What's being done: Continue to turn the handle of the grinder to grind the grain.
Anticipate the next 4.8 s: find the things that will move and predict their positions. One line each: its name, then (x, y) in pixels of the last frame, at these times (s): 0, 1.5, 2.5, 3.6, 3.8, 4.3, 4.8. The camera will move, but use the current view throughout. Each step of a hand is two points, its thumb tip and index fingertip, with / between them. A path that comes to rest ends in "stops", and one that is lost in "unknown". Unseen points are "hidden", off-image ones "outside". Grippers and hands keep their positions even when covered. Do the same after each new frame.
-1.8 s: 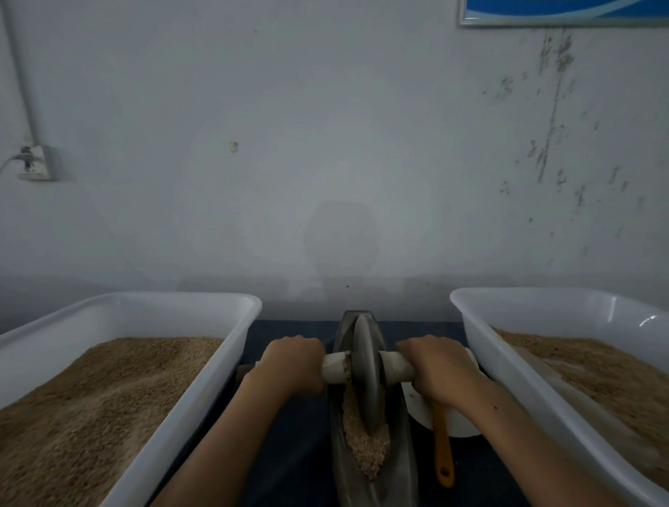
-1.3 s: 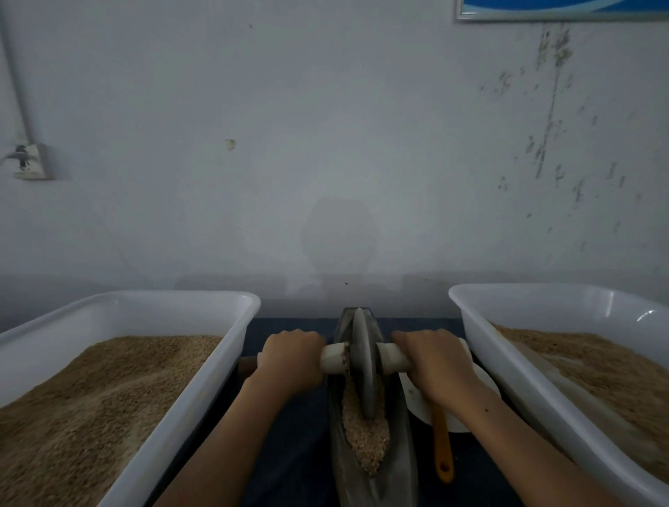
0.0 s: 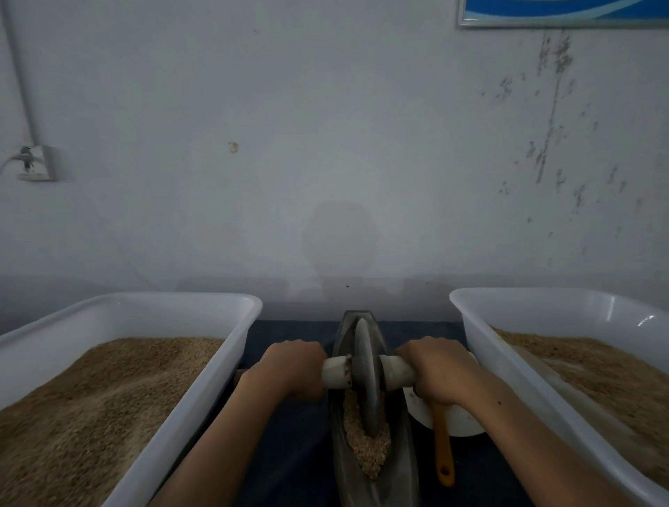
left hand: (321, 391)/(319, 366) (320, 387)/(319, 361) (324, 385)/(321, 362) (328, 366)/(328, 352) (324, 376)/(326, 357) (325, 368)/(326, 355) (322, 387)/(323, 364)
right hand: (411, 374)/(391, 360) (414, 375)/(395, 361) (412, 373)/(395, 362) (409, 358)/(393, 349) (412, 367)/(394, 354) (411, 363)/(395, 354) (419, 389)/(408, 375)

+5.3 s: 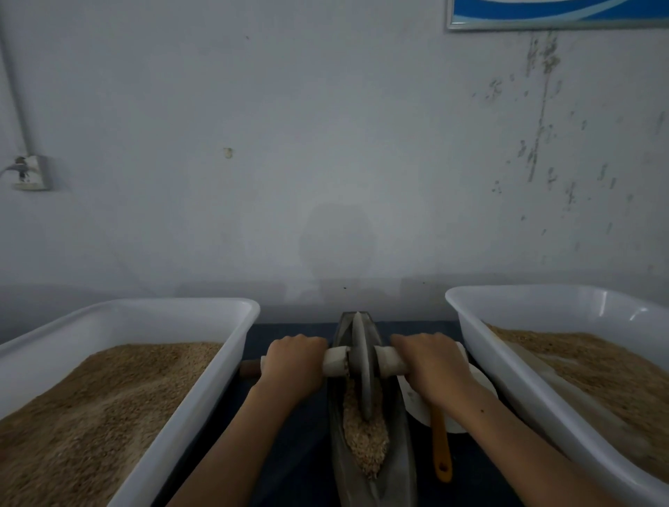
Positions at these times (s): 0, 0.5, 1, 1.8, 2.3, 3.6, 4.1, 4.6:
left hand: (321, 364)/(322, 349) (319, 373)/(320, 353) (316, 392)/(316, 368) (316, 395)/(318, 368) (317, 370)/(315, 350) (311, 390)/(314, 367) (311, 380)/(311, 359) (313, 372)/(314, 355)
right hand: (405, 357)/(391, 346) (408, 368)/(394, 358) (409, 371)/(393, 357) (411, 379)/(393, 364) (404, 360)/(392, 346) (412, 376)/(401, 364) (411, 370)/(397, 358) (408, 360)/(396, 352)

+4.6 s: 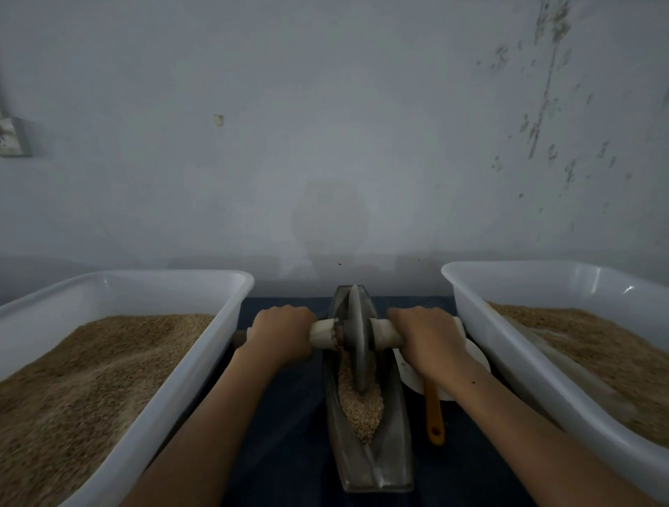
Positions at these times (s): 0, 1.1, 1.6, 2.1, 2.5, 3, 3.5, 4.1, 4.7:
metal grinding wheel with axle handles: (358, 335) (361, 341) (361, 334) (361, 345) (361, 333) (365, 347) (359, 339) (359, 333) (362, 341)
left hand: (309, 343)/(310, 327) (305, 363)/(306, 344) (312, 341)/(309, 323) (302, 374)/(302, 357) (310, 337)/(308, 323) (306, 372)/(303, 355) (308, 356)/(306, 333) (307, 341)/(308, 324) (307, 355)/(306, 334)
right hand: (403, 332)/(391, 324) (403, 345)/(390, 333) (399, 331)/(389, 321) (405, 350)/(394, 337) (398, 328)/(390, 320) (410, 360)/(402, 351) (405, 338)/(393, 327) (401, 333)/(391, 321) (404, 346)/(394, 335)

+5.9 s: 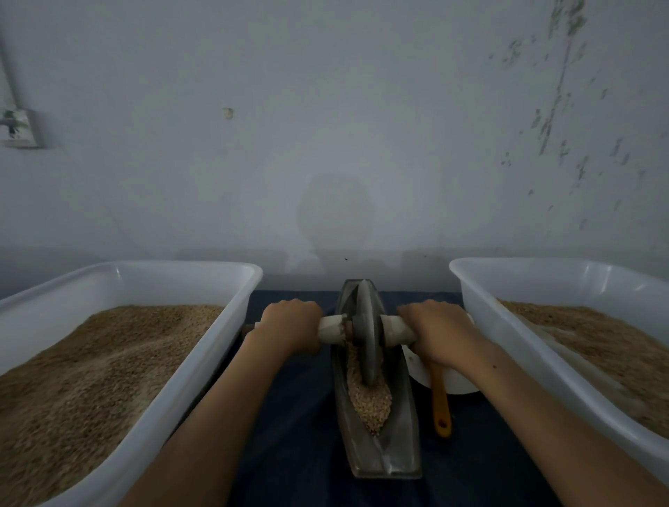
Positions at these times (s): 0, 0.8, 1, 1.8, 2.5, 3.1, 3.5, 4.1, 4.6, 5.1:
left hand: (316, 343)/(316, 321) (316, 346)/(313, 325) (316, 357)/(313, 336) (314, 361)/(312, 339) (315, 356)/(311, 332) (315, 327)/(315, 314) (312, 356)/(311, 331) (316, 345)/(314, 323) (316, 327)/(317, 313) (309, 358)/(309, 342)
right hand: (408, 333)/(397, 321) (409, 332)/(397, 320) (414, 347)/(404, 335) (411, 347)/(400, 333) (413, 345)/(403, 334) (408, 325)/(396, 313) (415, 351)/(405, 339) (413, 333)/(401, 321) (411, 330)/(400, 317) (415, 358)/(409, 341)

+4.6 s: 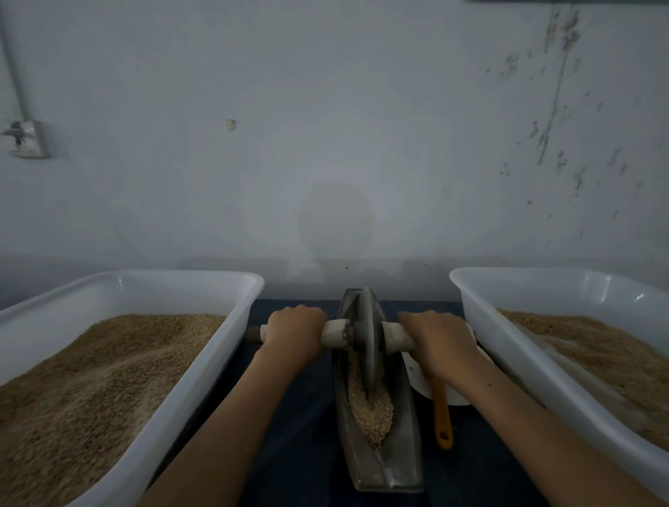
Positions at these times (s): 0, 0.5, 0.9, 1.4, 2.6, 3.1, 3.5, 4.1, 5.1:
metal grinding wheel with axle handles: (368, 336) (373, 349) (365, 333) (370, 347) (366, 333) (367, 341) (368, 339) stops
left hand: (317, 337)/(318, 323) (310, 368)/(310, 352) (317, 339)/(317, 325) (309, 363)/(311, 341) (315, 338)/(311, 322) (316, 357)/(313, 336) (314, 353)/(311, 331) (317, 344)/(315, 328) (318, 348)/(317, 328)
right hand: (412, 340)/(401, 327) (415, 369)/(410, 351) (408, 329)/(402, 324) (409, 364)/(408, 346) (409, 330)/(401, 324) (413, 345)/(404, 332) (410, 341)/(401, 329) (408, 330)/(398, 324) (409, 335)/(398, 321)

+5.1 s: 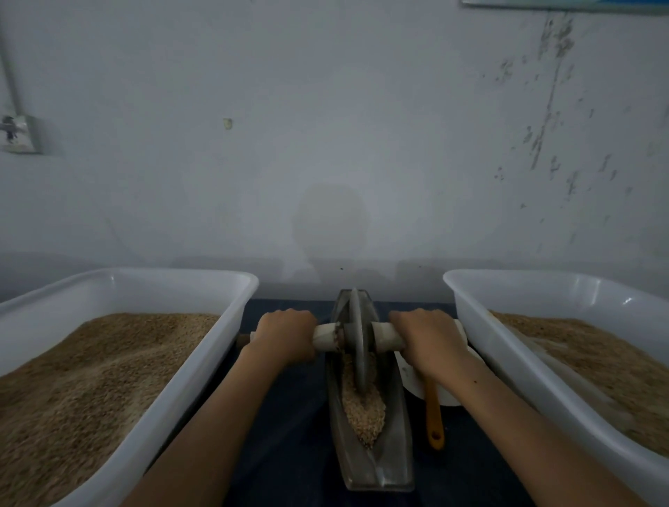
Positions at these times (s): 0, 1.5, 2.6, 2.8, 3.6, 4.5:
metal grinding wheel with axle handles: (358, 337) (361, 335) (362, 344) stops
left hand: (312, 348)/(311, 329) (313, 340)/(314, 323) (309, 362)/(309, 339) (306, 373)/(303, 363) (307, 373)/(301, 367) (310, 365)/(307, 349)
right hand: (403, 336)/(392, 321) (400, 338)/(394, 325) (404, 347)/(395, 336) (407, 361)/(402, 349) (408, 362)/(398, 350) (407, 357)/(400, 346)

